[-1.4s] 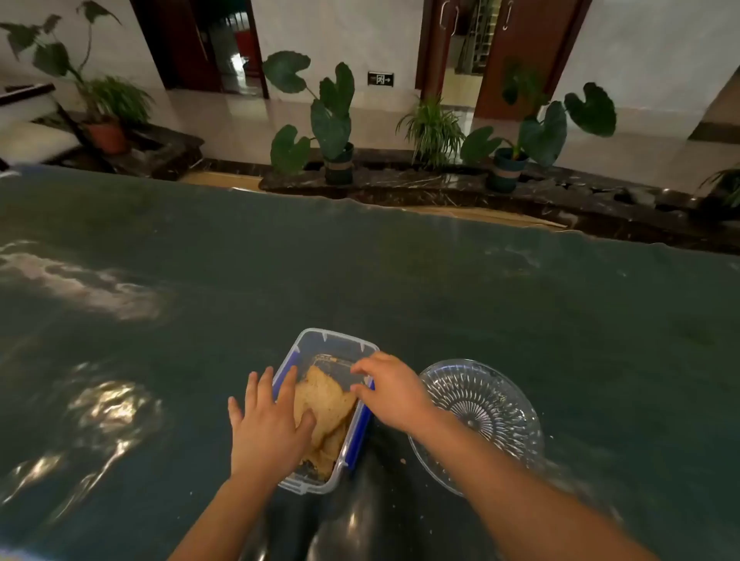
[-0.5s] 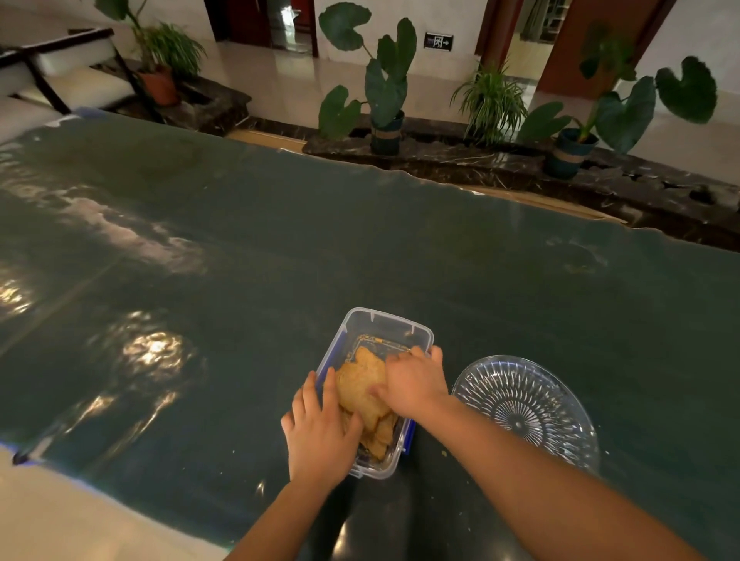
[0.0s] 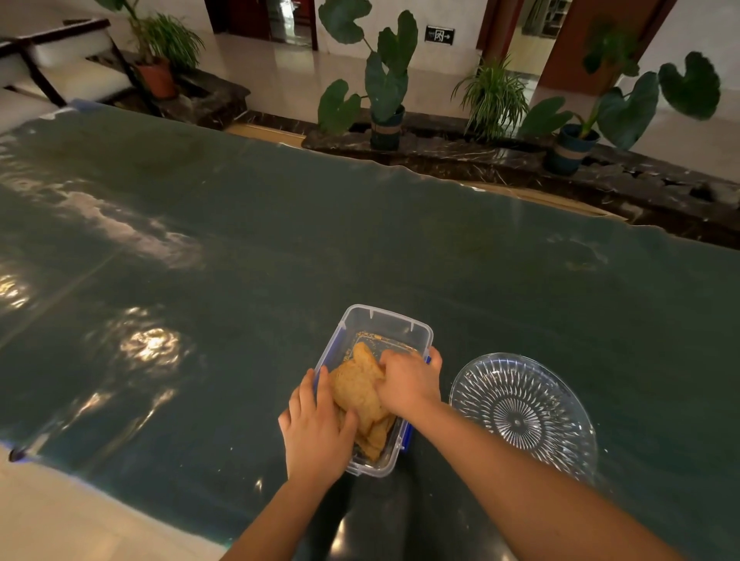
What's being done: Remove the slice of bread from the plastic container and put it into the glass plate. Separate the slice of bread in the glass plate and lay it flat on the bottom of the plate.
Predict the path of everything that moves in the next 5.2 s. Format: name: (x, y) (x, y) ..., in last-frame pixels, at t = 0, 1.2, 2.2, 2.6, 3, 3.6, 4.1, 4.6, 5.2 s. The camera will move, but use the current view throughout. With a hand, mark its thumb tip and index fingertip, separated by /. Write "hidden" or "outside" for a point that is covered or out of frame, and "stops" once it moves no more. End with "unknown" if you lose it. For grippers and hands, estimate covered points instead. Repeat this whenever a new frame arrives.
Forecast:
bread slice with a torn edge: hidden (369, 411) (364, 418) (359, 420) (358, 409) (504, 377) (522, 419) stops
tan bread slice: (358, 387) (535, 396) (539, 425) stops
left hand: (350, 405)/(321, 367) (346, 408)/(323, 372) (341, 403)/(321, 371) (339, 405)/(322, 374) (336, 400)/(321, 371) (335, 396)/(322, 372) (340, 401)/(326, 372) (418, 422)/(407, 382) (513, 429)/(506, 410)
right hand: (384, 375)/(381, 375) (540, 406)/(545, 390) (367, 391)/(370, 376) (357, 414)/(371, 386) (349, 396)/(361, 384) (508, 367)/(522, 364) (534, 414)/(548, 416) (547, 426)/(555, 426) (545, 425)/(555, 425)

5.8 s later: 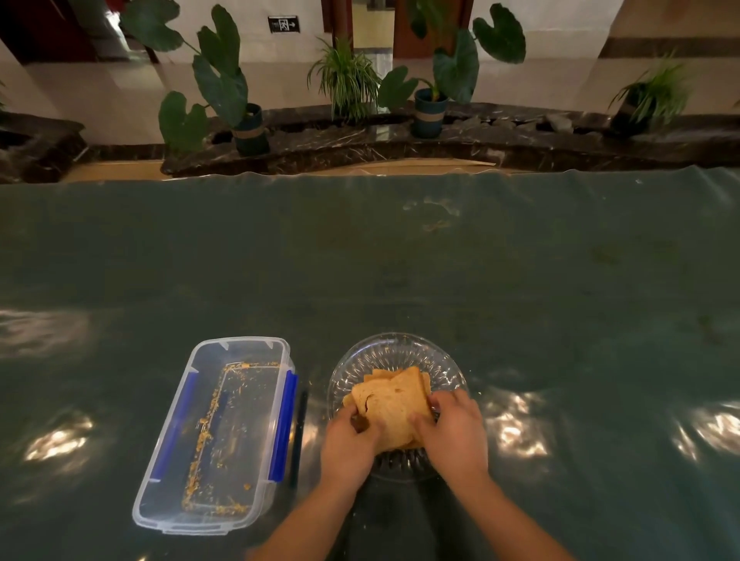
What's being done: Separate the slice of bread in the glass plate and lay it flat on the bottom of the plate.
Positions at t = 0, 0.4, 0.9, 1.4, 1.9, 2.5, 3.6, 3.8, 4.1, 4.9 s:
bread slice with a torn edge: (392, 407) (395, 401) (375, 355) (371, 348) (377, 359) (375, 344) (367, 351) stops
tan bread slice: hidden hidden (397, 415) (398, 417) (399, 429) (409, 392) (415, 362) stops
tan bread slice: (359, 418) (359, 418) (359, 418) (359, 418) (359, 418) (359, 418) (359, 418) (409, 418) (411, 424) (446, 433)
tan bread slice: (352, 412) (352, 412) (352, 412) (352, 412) (352, 412) (352, 412) (352, 412) (370, 431) (371, 436) (376, 436)
left hand: (382, 421)/(371, 405) (390, 413)/(355, 369) (358, 351)/(356, 347) (355, 350)/(349, 348) (359, 361)/(353, 360) (359, 355)/(356, 351) (364, 393)/(358, 379) (374, 403)/(372, 409) (376, 410)/(370, 419) (362, 406)/(364, 401)
right hand: (414, 413)/(426, 402) (407, 386)/(406, 377) (420, 346)/(426, 345) (421, 388)/(416, 383) (413, 421)/(414, 395) (428, 381)/(432, 364) (451, 387)/(450, 387) (425, 411)/(436, 413) (420, 413)/(428, 407) (441, 410)/(444, 389)

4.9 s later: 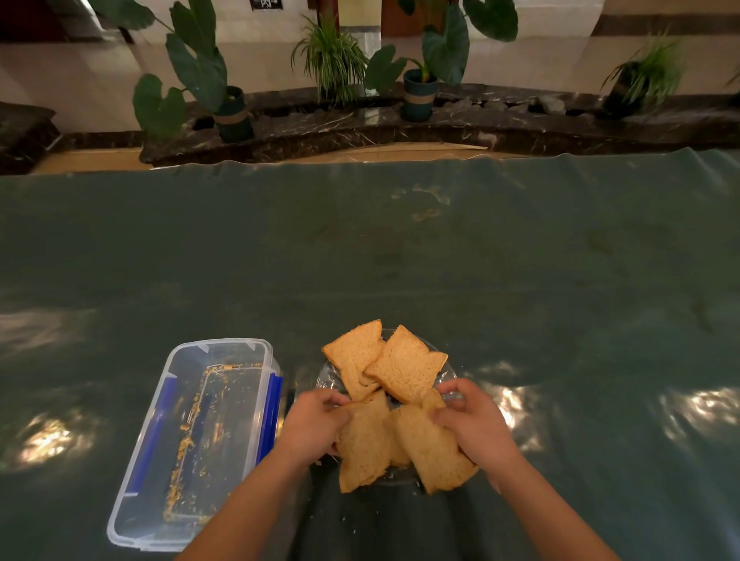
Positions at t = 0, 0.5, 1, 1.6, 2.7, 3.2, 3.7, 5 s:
tan bread slice: (435, 445) (418, 419) (420, 425) (411, 423) (414, 431) stops
tan bread slice: (364, 441) (348, 435) (370, 419) (355, 420) stops
left hand: (350, 408)/(352, 403) (329, 405)/(333, 400) (341, 397)/(344, 393) (332, 391)/(322, 370) (324, 360)/(324, 353) (324, 360)/(318, 351) (324, 361)/(320, 348) (332, 395)/(322, 383)
right hand: (431, 412)/(434, 391) (438, 403)/(440, 393) (425, 410)/(434, 405) (426, 410)/(432, 397) (444, 382)/(427, 368) (444, 390)/(443, 382) (447, 397)/(444, 386) (433, 411)/(440, 398)

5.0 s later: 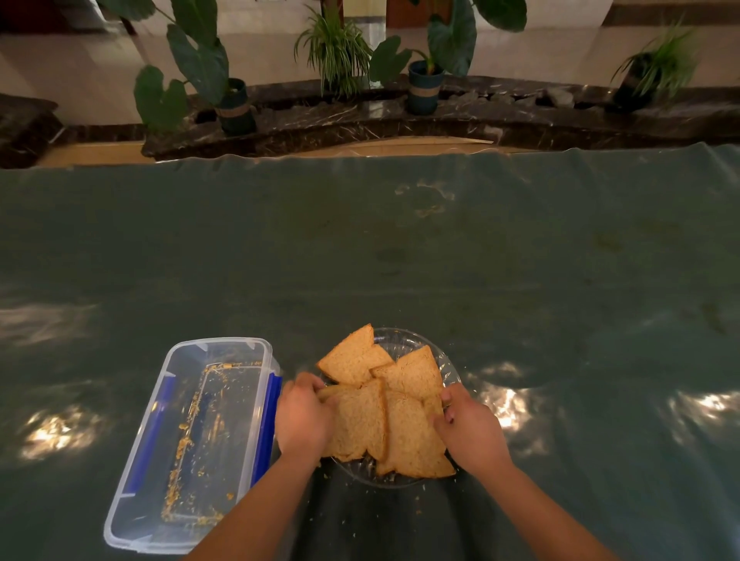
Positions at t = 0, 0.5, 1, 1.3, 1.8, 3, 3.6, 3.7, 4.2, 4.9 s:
left hand: (333, 395)/(323, 383) (319, 393)/(325, 379) (322, 391)/(331, 370) (333, 406)/(327, 369) (377, 502)/(388, 477) (345, 439)/(329, 396) (333, 365)/(323, 340) (334, 364)/(329, 339) (339, 369)/(339, 339) (334, 406)/(337, 384)
right hand: (435, 413)/(442, 399) (438, 419)/(441, 394) (438, 418)/(440, 393) (436, 409)/(443, 395) (446, 395)/(445, 381) (452, 387)/(456, 388) (421, 350)/(408, 332) (418, 349)/(407, 337) (430, 352)/(428, 345) (450, 416)/(455, 426)

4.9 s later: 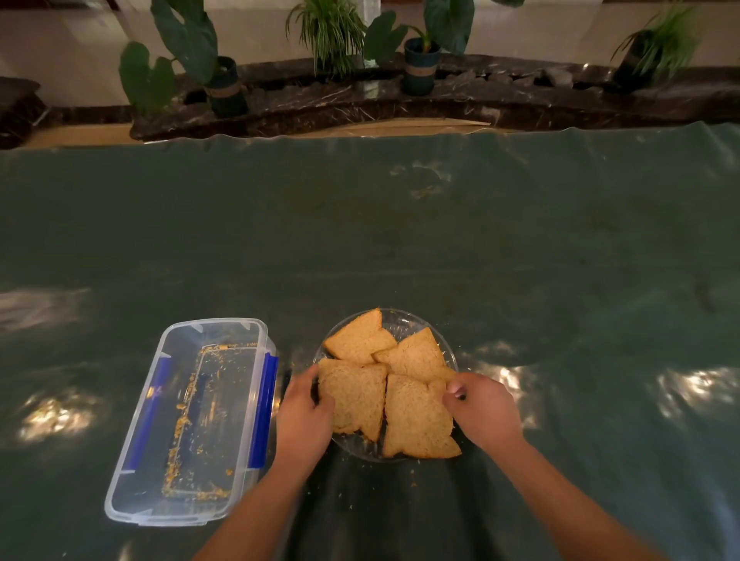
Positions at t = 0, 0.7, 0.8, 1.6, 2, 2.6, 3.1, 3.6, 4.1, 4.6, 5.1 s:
left hand: (329, 384)/(332, 363) (329, 390)/(320, 362) (330, 390)/(321, 362) (330, 385)/(317, 355) (328, 384)/(313, 358) (323, 376)/(314, 353) (333, 378)/(324, 348) (339, 389)/(333, 352) (339, 385)/(333, 352) (335, 382)/(331, 351) (327, 391)/(315, 358)
right hand: (444, 393)/(449, 402) (446, 384)/(449, 385) (447, 386)/(449, 387) (442, 385)/(442, 379) (439, 384)/(439, 376) (438, 384)/(437, 377) (434, 389)/(438, 374) (437, 395)/(444, 380) (425, 383)/(431, 366) (425, 391)/(420, 372) (455, 390)/(460, 384)

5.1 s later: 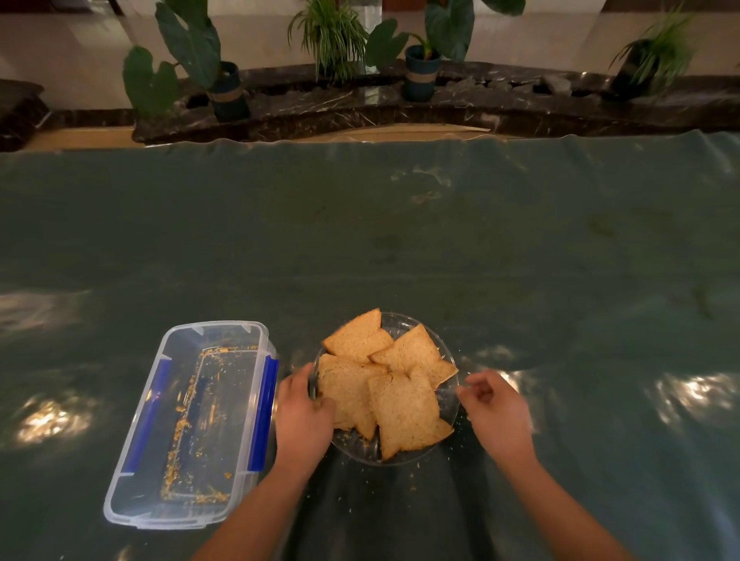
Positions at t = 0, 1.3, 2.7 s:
left hand: (327, 394)/(316, 361) (320, 411)/(320, 385) (324, 406)/(323, 394)
right hand: (455, 394)/(460, 388) (439, 404)/(439, 396) (458, 388)/(457, 378)

